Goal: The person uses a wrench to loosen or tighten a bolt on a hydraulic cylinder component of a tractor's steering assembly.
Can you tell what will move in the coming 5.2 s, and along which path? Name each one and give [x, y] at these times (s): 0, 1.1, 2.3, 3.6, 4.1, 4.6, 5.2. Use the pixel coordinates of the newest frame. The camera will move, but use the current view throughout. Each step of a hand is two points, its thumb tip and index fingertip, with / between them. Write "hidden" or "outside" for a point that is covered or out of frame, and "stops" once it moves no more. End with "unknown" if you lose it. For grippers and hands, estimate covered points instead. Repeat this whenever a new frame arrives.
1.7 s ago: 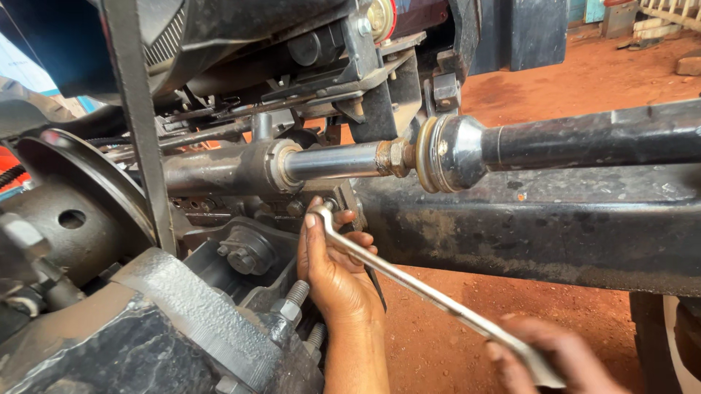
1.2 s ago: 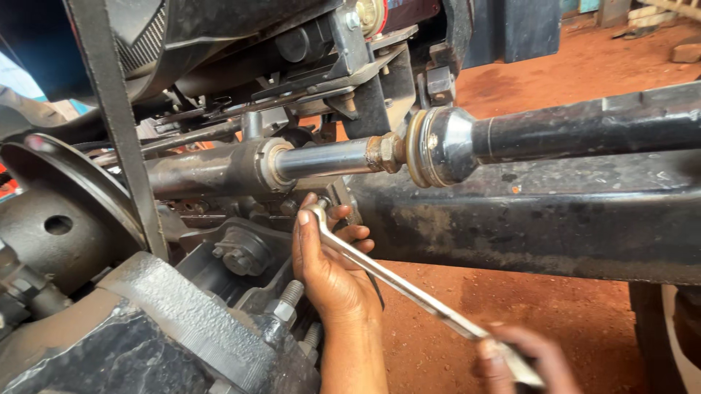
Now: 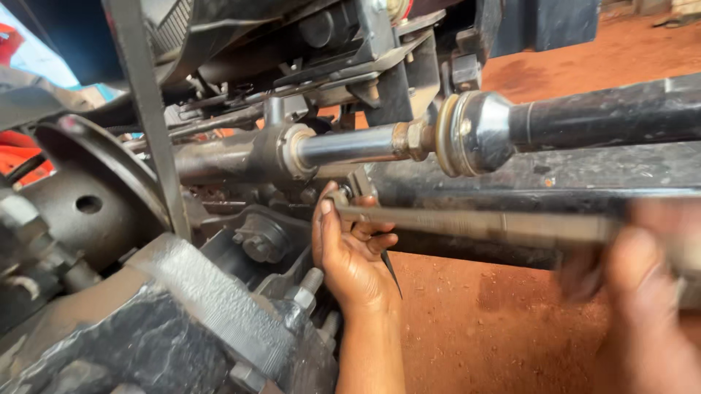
steel ring wrench: [493, 225] [468, 223] [454, 281] [448, 211] [432, 290] [455, 282] [507, 205]
hex mounting bolt: [344, 194] [339, 201] [341, 200] [335, 197] [344, 196] [348, 190] [358, 191]
right hand: [604, 295]/[603, 277] [544, 275]/[561, 254] [575, 323]/[573, 318] [518, 270]/[519, 267] [506, 346]/[512, 332] [547, 325]/[536, 329] [611, 225]/[623, 225]

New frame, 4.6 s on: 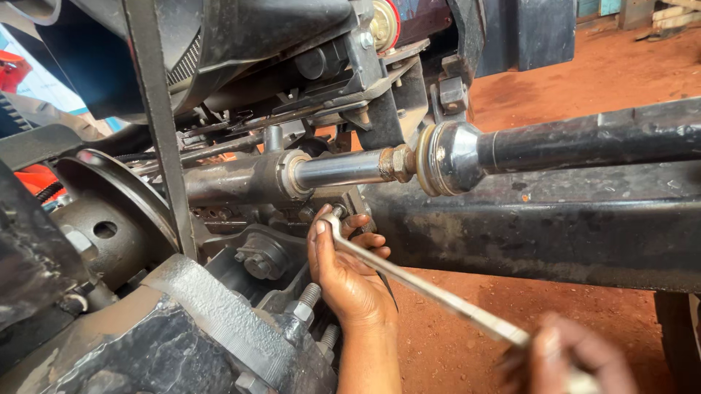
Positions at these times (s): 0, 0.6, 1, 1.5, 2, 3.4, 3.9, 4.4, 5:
steel ring wrench: [444, 298] [484, 224] [411, 303] [474, 196] [404, 303] hidden hidden outside [470, 336]
left hand: [315, 231]/[329, 209] [323, 229]/[336, 205] [328, 230]/[334, 211] [331, 230]/[341, 207] [331, 228]/[339, 208] [343, 187]/[340, 204] [338, 154]/[345, 189] [329, 168]/[342, 197] [319, 166]/[355, 202]
right hand: [537, 338]/[527, 342] [578, 241]/[590, 240] [494, 362]/[488, 357] [555, 193]/[570, 198] [456, 374]/[474, 358] unknown

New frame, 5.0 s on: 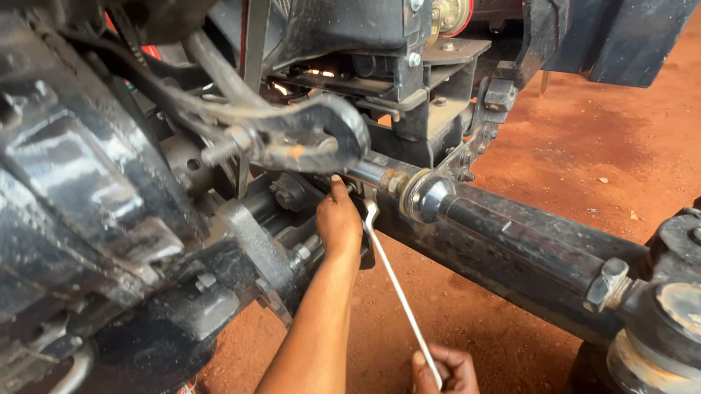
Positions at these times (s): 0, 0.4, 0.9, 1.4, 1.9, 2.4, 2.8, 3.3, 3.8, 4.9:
steel ring wrench: [401, 298] [398, 256] [397, 271] [367, 262] [379, 257] [387, 259] [382, 256] [397, 256] [393, 298] [397, 309]
left hand: [335, 177]/[355, 200] [354, 188]/[341, 188] [354, 179]/[356, 190] [331, 190]/[348, 185] [334, 186]/[345, 183] [334, 198]/[350, 191] [333, 190]/[344, 181] [332, 189]/[346, 182] [345, 189]/[345, 190] [342, 183]/[362, 205]
right hand: [419, 357]/[430, 352] [405, 300]/[413, 301] [411, 320]/[422, 319] [386, 313]/[390, 311] [406, 300]/[405, 292] [466, 292]/[466, 284] [468, 295]/[470, 284] [447, 307]/[453, 300] [412, 311]/[412, 307] [439, 356]/[436, 350]

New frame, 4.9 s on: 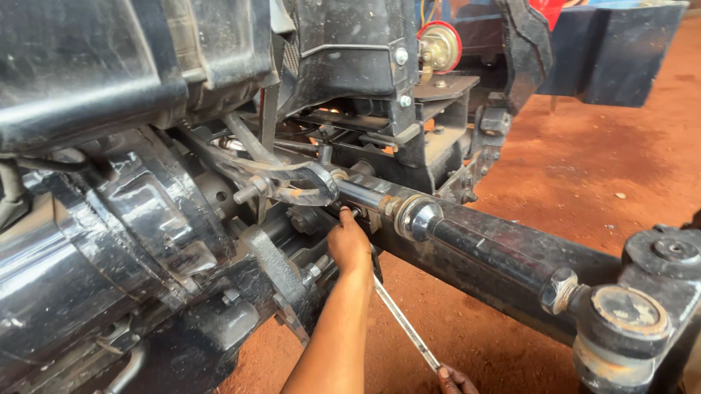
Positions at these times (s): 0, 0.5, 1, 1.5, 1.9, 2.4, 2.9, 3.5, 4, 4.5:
left hand: [343, 208]/[361, 226] [350, 204]/[359, 226] [351, 204]/[365, 223] [356, 200]/[361, 217] [358, 203]/[360, 218] [359, 202]/[366, 216] [356, 203]/[367, 223] [354, 205]/[370, 226] [349, 210]/[367, 228] [346, 256]/[371, 255]

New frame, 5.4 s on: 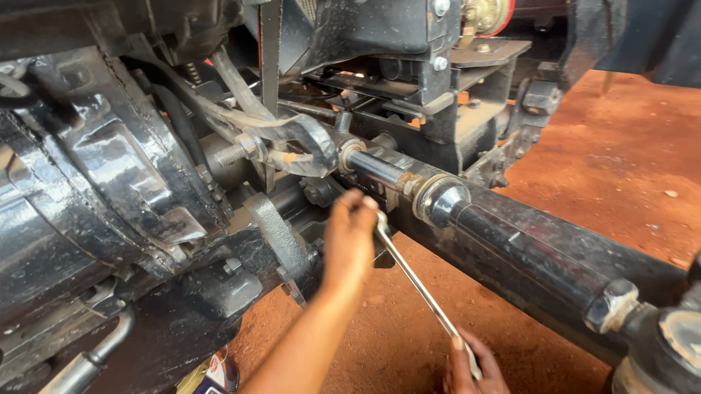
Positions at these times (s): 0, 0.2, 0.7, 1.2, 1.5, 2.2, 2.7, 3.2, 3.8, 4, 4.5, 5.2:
steel ring wrench: [422, 290] [395, 266] [378, 250] [364, 253] [378, 252] [389, 243] [430, 257] [414, 331] [367, 244] [357, 255] [356, 247] [366, 241]
left hand: [367, 205]/[358, 197] [328, 180]/[339, 180] [346, 176]/[339, 173] [338, 175]/[344, 176] [337, 175]/[341, 173] [353, 179]/[357, 178] [366, 198]/[370, 201] [335, 183]/[337, 181] [321, 182]/[328, 184] [312, 181]/[325, 186] [322, 178]/[329, 180] [328, 186]/[329, 178]
right hand: [454, 349]/[458, 338] [436, 308]/[440, 300] [404, 302]/[407, 292] [380, 302]/[384, 292] [400, 299]/[405, 290] [418, 290]/[418, 278] [484, 279]/[466, 271] [441, 289]/[420, 296] [372, 283]/[371, 268] [361, 294]/[360, 291] [369, 297]/[360, 266] [380, 289]/[391, 272]

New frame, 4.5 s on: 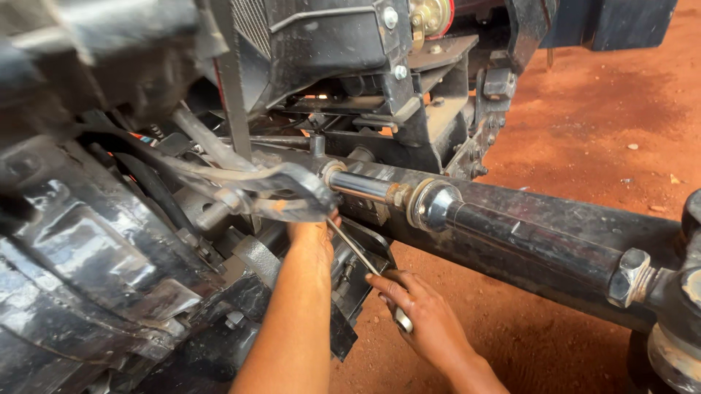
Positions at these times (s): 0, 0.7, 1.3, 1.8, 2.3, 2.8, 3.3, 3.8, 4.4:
steel ring wrench: [364, 260] [371, 251] [377, 249] [381, 228] hidden hidden hidden hidden hidden
hydraulic steering cylinder with tie rod: [360, 186] [360, 186] [360, 186] [360, 186] [360, 186] [371, 192] [390, 202] [379, 194] [377, 182]
left hand: [312, 199]/[320, 199] [320, 205]/[319, 197] [323, 206]/[331, 199] [325, 184]/[337, 182] [316, 174]/[326, 165] [322, 192]/[328, 184] [332, 179]/[346, 180] [370, 191]/[394, 219] [384, 184]/[405, 208]
right hand: [389, 308]/[373, 279] [397, 297]/[404, 276] [411, 290]/[415, 270] [412, 271]/[415, 255] [408, 246]/[419, 236] [458, 156]/[454, 172] [405, 193]/[396, 212] [399, 173]/[388, 195] [414, 155]/[399, 182]

